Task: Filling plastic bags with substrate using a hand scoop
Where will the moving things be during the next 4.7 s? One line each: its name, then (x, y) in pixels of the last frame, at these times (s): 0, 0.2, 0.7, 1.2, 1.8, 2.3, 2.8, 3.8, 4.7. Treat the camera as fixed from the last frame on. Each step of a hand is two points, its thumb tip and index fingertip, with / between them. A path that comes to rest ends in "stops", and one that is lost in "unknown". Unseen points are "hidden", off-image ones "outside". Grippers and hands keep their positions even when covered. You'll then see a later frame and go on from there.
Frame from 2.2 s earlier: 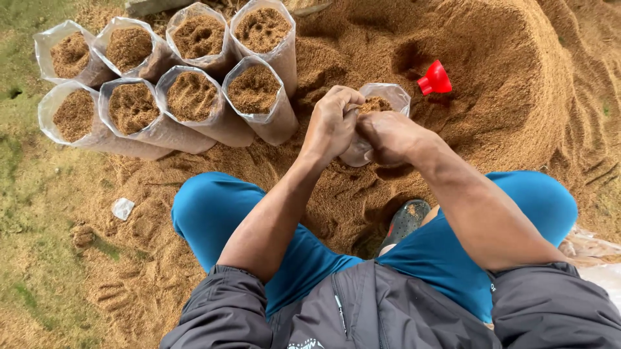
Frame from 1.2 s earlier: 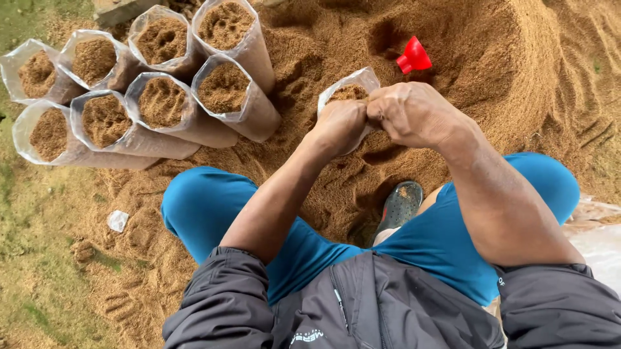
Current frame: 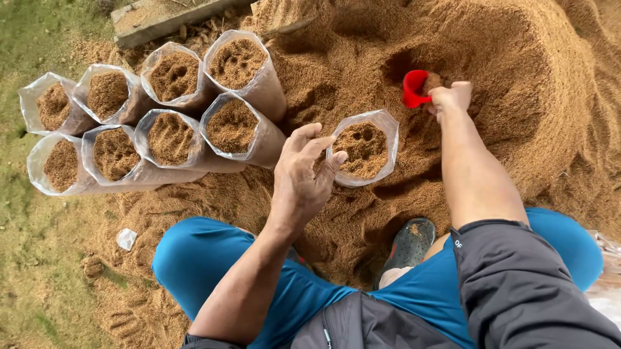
red funnel-shaped scoop: (417, 88) (415, 86) (394, 106) (412, 98) (388, 126) (426, 111) (448, 109) (409, 148) (368, 134)
clear plastic bag of substrate: (363, 150) (363, 150) (358, 154) (348, 170) (351, 171) (357, 167) (349, 156) (356, 168) (343, 179)
left hand: (341, 152)/(334, 141) (345, 144)/(338, 132) (331, 162)/(340, 134) (324, 168)/(336, 127) (336, 153)/(339, 116) (382, 174)/(355, 156) (360, 175)/(357, 175) (335, 168)/(345, 158) (336, 159)/(338, 131)
right hand: (430, 93)/(447, 91) (424, 100)/(427, 91) (394, 114)/(395, 98) (410, 98)/(416, 89) (372, 154)/(394, 108) (404, 137)/(435, 99) (440, 126)/(464, 92) (410, 148)/(412, 140) (369, 156)/(364, 132)

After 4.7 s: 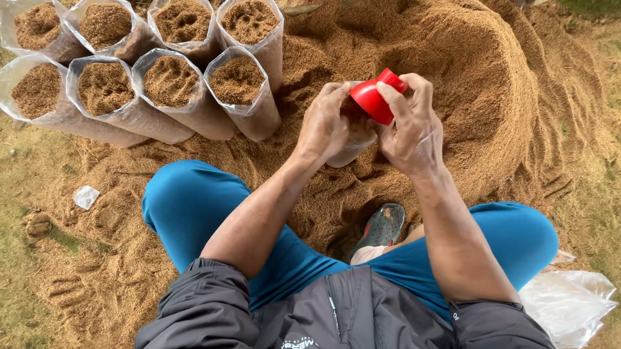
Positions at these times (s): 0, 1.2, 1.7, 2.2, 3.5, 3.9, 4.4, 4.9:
red funnel-shaped scoop: (376, 97) (408, 86) stops
clear plastic bag of substrate: (352, 131) (360, 114) (358, 112) (359, 118) (353, 135) (357, 127) (360, 125) (361, 120)
left hand: (346, 113)/(355, 85) (339, 97)/(344, 86) (336, 97)/(342, 86) (338, 100)/(345, 90) (363, 118)/(369, 119) (366, 123)/(363, 123) (345, 96)/(344, 99) (348, 91)/(347, 88)
right hand: (379, 111)/(385, 80) (355, 141)/(346, 117) (351, 144)/(351, 127) (355, 149)/(349, 114) (397, 113)/(383, 125) (399, 108)/(388, 125) (351, 154)/(355, 108) (357, 130)/(362, 120)

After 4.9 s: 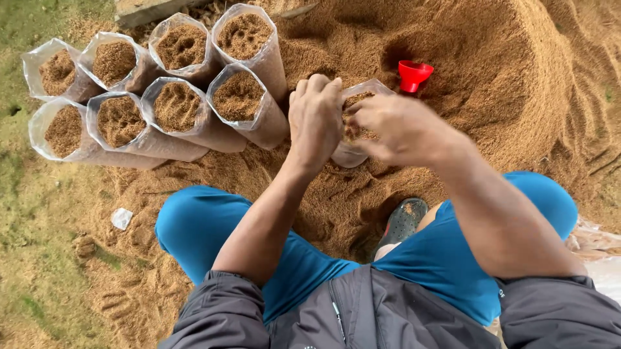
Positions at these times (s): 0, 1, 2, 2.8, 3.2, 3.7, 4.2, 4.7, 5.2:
red funnel-shaped scoop: (414, 75) (398, 77) (406, 116) (403, 80) (396, 81) (397, 114) stops
clear plastic bag of substrate: (359, 122) (364, 101) (366, 117) (369, 121) (369, 119) (365, 120) stops
left hand: (342, 93)/(342, 89) (375, 135)/(353, 124) (346, 131)/(352, 111) (354, 121)/(348, 87) (352, 124)/(353, 100) (346, 109)/(344, 89) (336, 112)/(341, 119) (336, 110)/(338, 116) (395, 148)/(386, 136)
right hand: (355, 134)/(360, 121) (413, 90)/(413, 84) (398, 109)/(403, 103) (403, 95)/(428, 53) (394, 95)/(426, 51) (404, 88)/(445, 54) (358, 160)/(355, 107) (375, 145)/(373, 130) (398, 133)/(396, 133)

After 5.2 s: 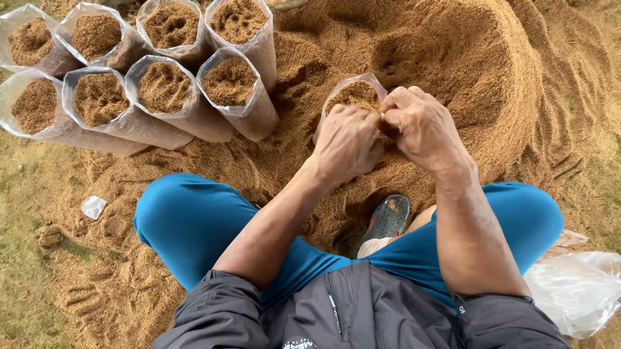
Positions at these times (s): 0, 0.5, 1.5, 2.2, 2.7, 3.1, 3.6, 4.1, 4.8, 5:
red funnel-shaped scoop: (396, 95) (396, 95) (425, 92) (408, 93) (391, 78) (403, 74) (422, 81) (391, 87) (344, 94) (344, 94)
clear plastic bag of substrate: (353, 110) (356, 105) (366, 93) (364, 104) (363, 113) (367, 106) (362, 108) (356, 100) (178, 144) (113, 161)
left hand: (384, 137)/(375, 126) (376, 144)/(368, 106) (374, 131)/(369, 111) (349, 107)/(347, 105) (339, 112)/(345, 85) (365, 113)/(366, 105) (346, 110)/(326, 81) (324, 103)/(322, 89) (138, 142)/(158, 143) (70, 159)/(87, 157)
right hand: (386, 123)/(384, 123) (391, 124)/(385, 124) (424, 98)/(433, 86) (408, 94)/(412, 91) (387, 81)/(404, 55) (410, 75)/(421, 56) (427, 77)/(440, 82) (387, 84)/(387, 88) (204, 122)/(212, 131) (141, 141)/(150, 151)

